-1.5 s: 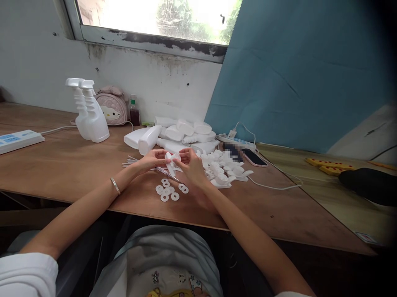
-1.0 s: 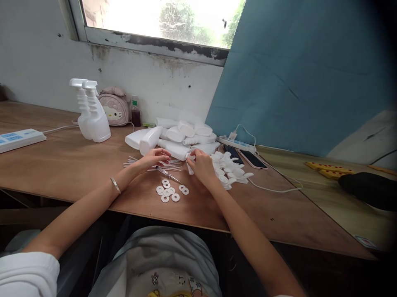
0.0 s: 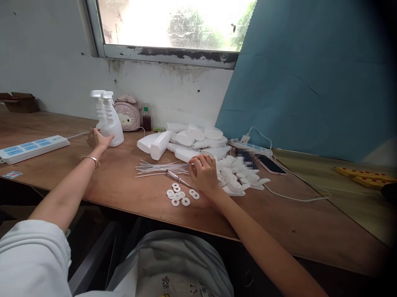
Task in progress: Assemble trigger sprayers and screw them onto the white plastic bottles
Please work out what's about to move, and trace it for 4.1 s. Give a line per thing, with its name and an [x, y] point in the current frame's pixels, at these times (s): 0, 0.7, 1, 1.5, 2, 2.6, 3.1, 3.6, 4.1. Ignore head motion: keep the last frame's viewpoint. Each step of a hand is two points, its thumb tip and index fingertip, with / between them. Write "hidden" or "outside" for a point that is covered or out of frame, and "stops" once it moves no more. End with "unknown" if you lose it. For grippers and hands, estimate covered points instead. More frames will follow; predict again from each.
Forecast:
white trigger sprayer head: [194, 168] [205, 171] stops
white plastic bottle: [112, 129] [139, 109] [189, 143] [185, 153] [172, 157] [181, 146] [174, 148] [137, 115] [159, 134]
white trigger sprayer head: [107, 97] [156, 74] [248, 150] [241, 156] [232, 154] [230, 156] [229, 157] [243, 159] [237, 155]
left hand: [115, 137]/[101, 132] [143, 124]/[131, 120] [174, 152]/[168, 147] [171, 161]/[167, 146] [158, 141]/[168, 143] [165, 150]/[166, 137] [152, 139]/[158, 138] [122, 124]/[133, 123] [140, 130]/[146, 129]
right hand: [191, 164]/[190, 165] [194, 159]/[195, 155] [212, 151]/[213, 141] [222, 149]/[210, 146] [220, 147]/[204, 149] [220, 148]/[214, 149] [218, 149]/[205, 146] [224, 150]/[218, 148] [220, 149]/[214, 144]

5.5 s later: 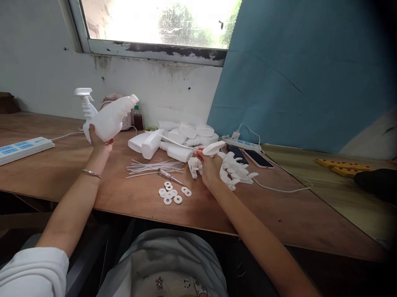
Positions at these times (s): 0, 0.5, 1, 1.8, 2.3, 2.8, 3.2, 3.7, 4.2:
white plastic bottle: [112, 119] [121, 118] [140, 121] [173, 116] hidden hidden hidden [188, 117] [188, 117]
white trigger sprayer head: [213, 149] [191, 153] [191, 153] [190, 154] [185, 151] [183, 150] [180, 158] [177, 165] [167, 160]
left hand: [92, 122]/[102, 126] [105, 128]/[113, 128] [129, 127]/[124, 123] [172, 109]/[164, 111] unknown
right hand: [198, 150]/[200, 151] [181, 161]/[184, 155] [181, 159]/[181, 156] [180, 159]/[183, 163] [181, 162]/[182, 166] [180, 158]/[185, 156] [181, 158]/[182, 155] [177, 170]/[178, 160] [172, 176]/[171, 173]

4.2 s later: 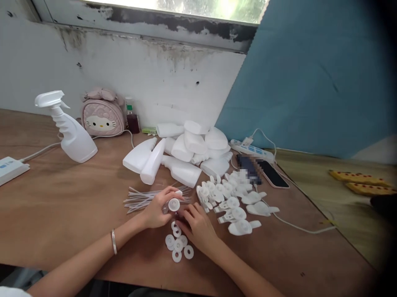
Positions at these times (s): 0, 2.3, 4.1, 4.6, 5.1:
white trigger sprayer head: [174, 203] [185, 218] [176, 217] [177, 217] [184, 221]
clear-handled screwdriver: [181, 214] [213, 248] [201, 248] [203, 248] [214, 251]
left hand: [173, 210]/[184, 200] [189, 238]/[185, 225] unknown
right hand: [180, 220]/[178, 214] [210, 243]/[206, 246] [192, 226]/[185, 229] [194, 227]/[187, 229] [198, 230]/[194, 230]

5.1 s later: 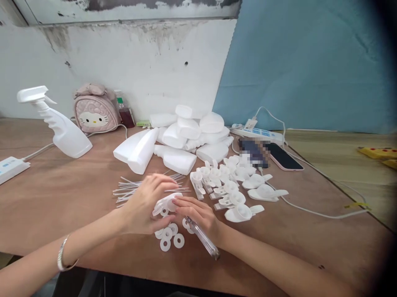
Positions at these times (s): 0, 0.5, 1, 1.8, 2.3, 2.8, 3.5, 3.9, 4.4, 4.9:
white trigger sprayer head: [166, 204] [176, 199] [177, 200] [176, 200] [175, 202] [176, 202] [176, 202] [176, 204] [176, 201] [175, 198]
clear-handled screwdriver: [202, 237] [212, 210] [215, 196] [209, 222] [211, 213] [211, 203] [214, 196] [209, 187] [204, 183] [203, 183]
left hand: [175, 213]/[179, 190] [180, 206]/[185, 195] [182, 209]/[182, 197] [178, 204]/[181, 194] [179, 205]/[181, 195] [178, 204]/[181, 196] [179, 204]/[182, 195] [177, 205]/[183, 197] [176, 204]/[182, 195] [176, 202]/[182, 191]
right hand: [183, 214]/[177, 213] [188, 201]/[185, 200] [188, 197]/[190, 195] [187, 204]/[180, 202] [185, 201]/[182, 201] [185, 199]/[185, 198] [186, 196]/[188, 197] [186, 194]/[189, 197] [186, 190]/[190, 192] [187, 190]/[192, 192]

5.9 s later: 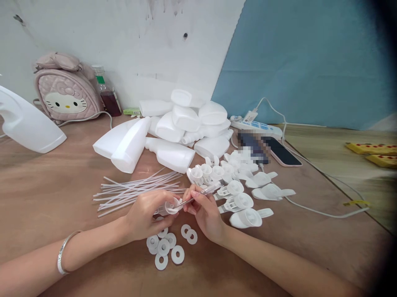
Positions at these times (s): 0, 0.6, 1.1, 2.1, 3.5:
white trigger sprayer head: [171, 206] [172, 205] [173, 203] [187, 213] [303, 216]
clear-handled screwdriver: [203, 193] [201, 197] [205, 216] [163, 273] [148, 275]
white ring gasket: [170, 208] [171, 226] [166, 236] hidden hidden
left hand: [172, 212]/[179, 207] [171, 212]/[176, 206] [170, 213]/[175, 204] [182, 214]/[191, 211] [292, 209]/[296, 209]
right hand: [193, 191]/[190, 204] [188, 201]/[187, 215] [182, 220]/[183, 233] [166, 290]/[166, 284] outside

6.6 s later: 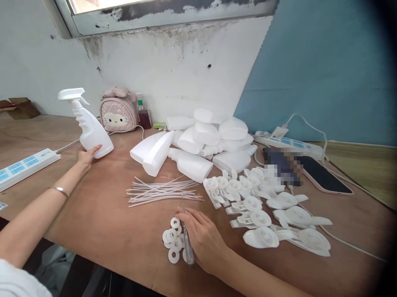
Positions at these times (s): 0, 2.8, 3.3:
clear-handled screwdriver: [187, 242] [167, 198] [167, 198]
white plastic bottle: [95, 136] hidden [94, 158]
white trigger sprayer head: [73, 97] [202, 250] [204, 239]
thin white dip tube: hidden [161, 226] [139, 198]
right hand: [188, 228]/[176, 220] [193, 244]/[189, 239] [189, 230]/[193, 222]

